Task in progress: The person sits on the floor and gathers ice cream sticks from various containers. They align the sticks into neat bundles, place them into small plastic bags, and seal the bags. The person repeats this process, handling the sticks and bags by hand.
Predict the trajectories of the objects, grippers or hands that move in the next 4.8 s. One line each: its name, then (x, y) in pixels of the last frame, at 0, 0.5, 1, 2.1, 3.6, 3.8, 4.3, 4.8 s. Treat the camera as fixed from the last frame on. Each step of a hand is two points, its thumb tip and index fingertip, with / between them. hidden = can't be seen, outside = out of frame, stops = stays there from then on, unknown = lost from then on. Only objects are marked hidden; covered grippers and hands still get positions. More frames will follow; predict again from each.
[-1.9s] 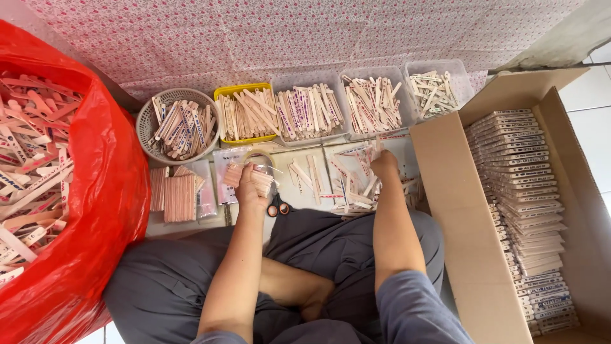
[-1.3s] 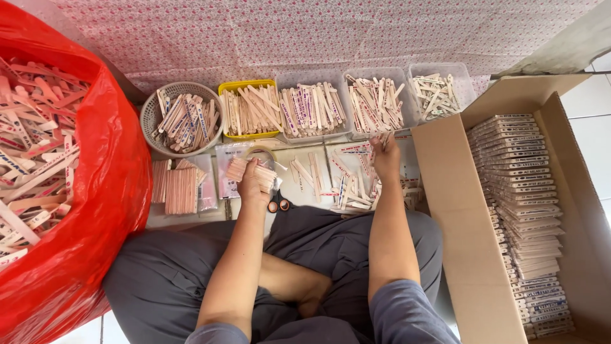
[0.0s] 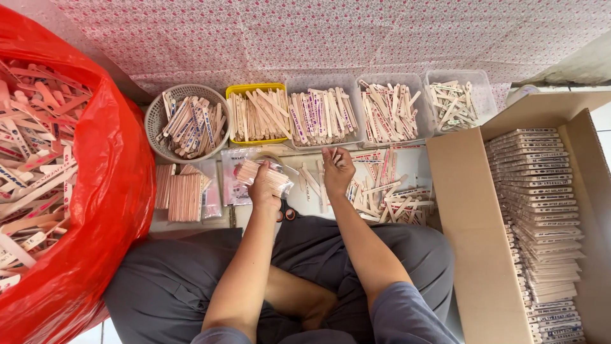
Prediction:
small bunch of printed ice cream sticks: (335, 156) (335, 155) (335, 156) (318, 163) (335, 157) (334, 156) (332, 158) (312, 160)
right hand: (324, 147)/(329, 149) (316, 152)/(333, 143) (316, 147)/(325, 159) (320, 166)/(324, 163) (339, 148)/(328, 147) (336, 148)/(327, 150) (345, 146)/(331, 161) (313, 161)/(310, 162)

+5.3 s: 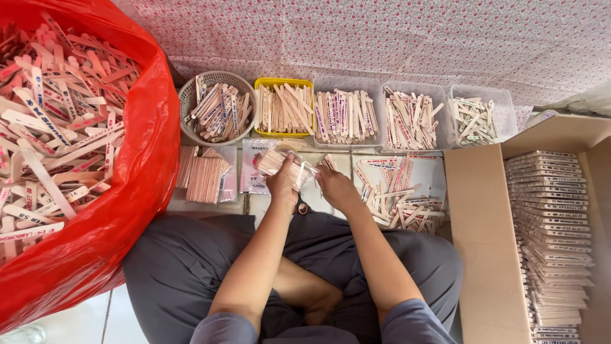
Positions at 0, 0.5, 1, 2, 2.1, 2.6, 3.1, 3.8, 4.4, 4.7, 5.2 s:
clear plastic bag of ice cream sticks: (284, 166) (290, 167) (286, 165) (298, 167) (298, 165) (284, 163) (285, 165) (275, 163) (283, 162) (271, 159) (278, 163)
small bunch of printed ice cream sticks: (329, 163) (326, 165) (315, 173) (331, 162) (331, 162) (322, 167) (319, 169) (321, 166) (332, 176) (329, 174) (331, 169)
left hand: (292, 154)/(283, 156) (309, 159)/(290, 155) (301, 156)/(289, 153) (309, 168)/(304, 159) (311, 166)/(304, 155) (294, 153)/(291, 153) (297, 154)/(291, 154) (283, 153)/(281, 153) (293, 149)/(290, 148) (279, 144)/(278, 146) (287, 149)/(285, 151)
right hand: (316, 175)/(318, 173) (323, 186)/(324, 152) (326, 185)/(323, 173) (333, 173)/(340, 169) (335, 173)/(340, 168) (314, 174)/(314, 169) (311, 171)/(309, 167) (332, 166)/(329, 169) (295, 178)/(302, 161) (333, 174)/(338, 166) (338, 172)/(341, 167)

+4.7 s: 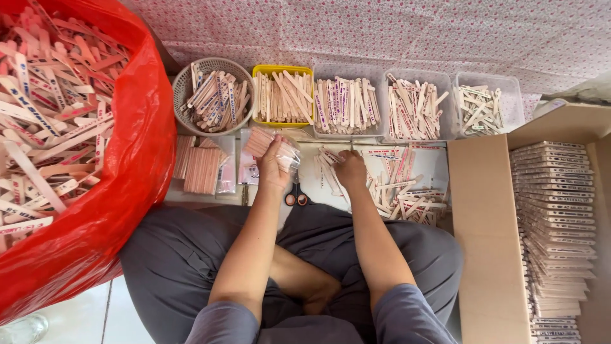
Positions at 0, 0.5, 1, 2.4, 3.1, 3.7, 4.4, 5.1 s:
clear plastic bag of ice cream sticks: (272, 149) (279, 153) (281, 154) (273, 154) (279, 155) (289, 155) (283, 154) (283, 156)
small bunch of printed ice cream sticks: (330, 164) (333, 159) (352, 145) (310, 164) (318, 158) (316, 162) (325, 160) (356, 140)
left hand: (279, 134)/(279, 135) (288, 139)/(286, 141) (288, 139)/(286, 141) (282, 138)/(279, 140) (289, 141)/(277, 139) (304, 144)/(291, 142) (296, 144)/(286, 145) (293, 143)/(281, 145)
right hand: (335, 164)/(340, 156) (340, 162)/(343, 157) (349, 146)/(345, 143) (316, 172)/(322, 176) (322, 164)/(324, 163) (328, 177)/(321, 151) (327, 167)/(336, 159) (350, 147)/(349, 144)

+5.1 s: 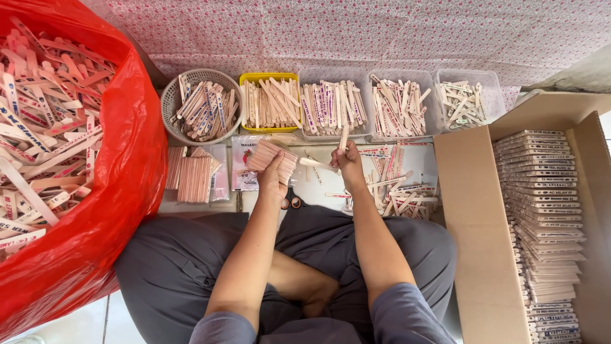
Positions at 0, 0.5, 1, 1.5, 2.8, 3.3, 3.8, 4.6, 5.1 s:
clear plastic bag of ice cream sticks: (273, 161) (279, 160) (293, 165) (288, 165) (281, 162) stops
small bunch of printed ice cream sticks: (343, 141) (342, 140) (325, 154) (317, 153) (331, 142) (329, 146) (329, 144) (327, 147) (332, 141)
left hand: (282, 148)/(271, 151) (289, 149)/(280, 149) (301, 156)/(294, 153) (291, 152)/(292, 152) (285, 151)/(284, 150) stops
right hand: (339, 149)/(337, 146) (339, 145)/(331, 147) (305, 162)/(299, 163) (307, 160)/(302, 162) (333, 144)/(322, 138) (324, 147)/(320, 145) (321, 152)/(321, 140) (321, 158)/(321, 139) (322, 153)/(324, 139)

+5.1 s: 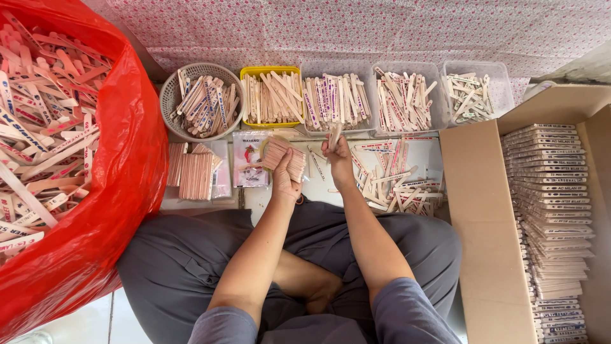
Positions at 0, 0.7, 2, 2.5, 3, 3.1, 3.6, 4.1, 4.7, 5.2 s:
clear plastic bag of ice cream sticks: (284, 159) (283, 159) (276, 158) (282, 156) (278, 154) (280, 153) (282, 149) (282, 151) (282, 148) (281, 146)
small bunch of printed ice cream sticks: (334, 137) (343, 143) (322, 152) (309, 163) (303, 166) (304, 166) (307, 162) (306, 166) (312, 167) (317, 169)
left hand: (288, 148)/(285, 148) (287, 146)/(283, 147) (282, 146)/(275, 147) (291, 143)/(279, 142) (292, 147)/(272, 145) (293, 146)/(273, 143) (298, 148)/(273, 137) (300, 151)/(276, 139) (302, 151)/(276, 134) (305, 153)/(283, 137)
right hand: (325, 149)/(326, 135) (361, 134)/(335, 144) (321, 155)/(322, 165) (312, 173)/(317, 173) (308, 177)/(312, 176) (311, 177)/(315, 175) (314, 170)/(319, 168) (312, 173)/(317, 176) stops

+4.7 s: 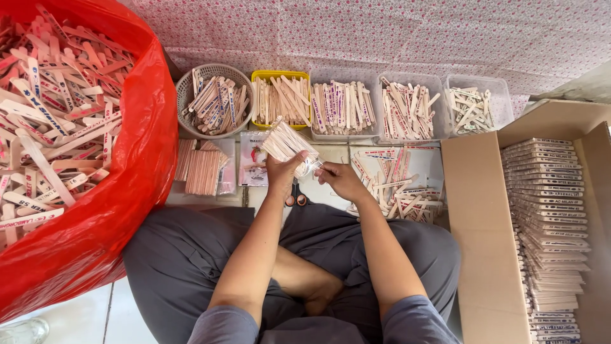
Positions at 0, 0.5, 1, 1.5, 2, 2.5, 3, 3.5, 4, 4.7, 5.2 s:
clear plastic bag of ice cream sticks: (290, 148) (289, 146) (287, 147) (289, 145) (297, 146) (283, 151) (302, 154) (300, 156) (298, 155) (287, 151) (266, 151)
left hand: (310, 152)/(285, 135) (312, 154)/(291, 138) (306, 151)/(282, 136) (310, 154)/(287, 135) (318, 163)/(297, 142) (301, 149)/(279, 141) (321, 164)/(304, 151) (316, 158)/(307, 153) (315, 156)/(307, 154) (282, 149)/(276, 147) (266, 149)/(259, 149)
right hand: (318, 172)/(318, 180) (320, 173)/(320, 177) (318, 171)/(316, 176) (319, 171)/(318, 175) (319, 170)/(315, 177) (331, 178)/(321, 163) (317, 171)/(331, 162) (314, 173)/(316, 152) (310, 173)/(316, 155) (304, 151)/(303, 143) (256, 107)/(265, 101)

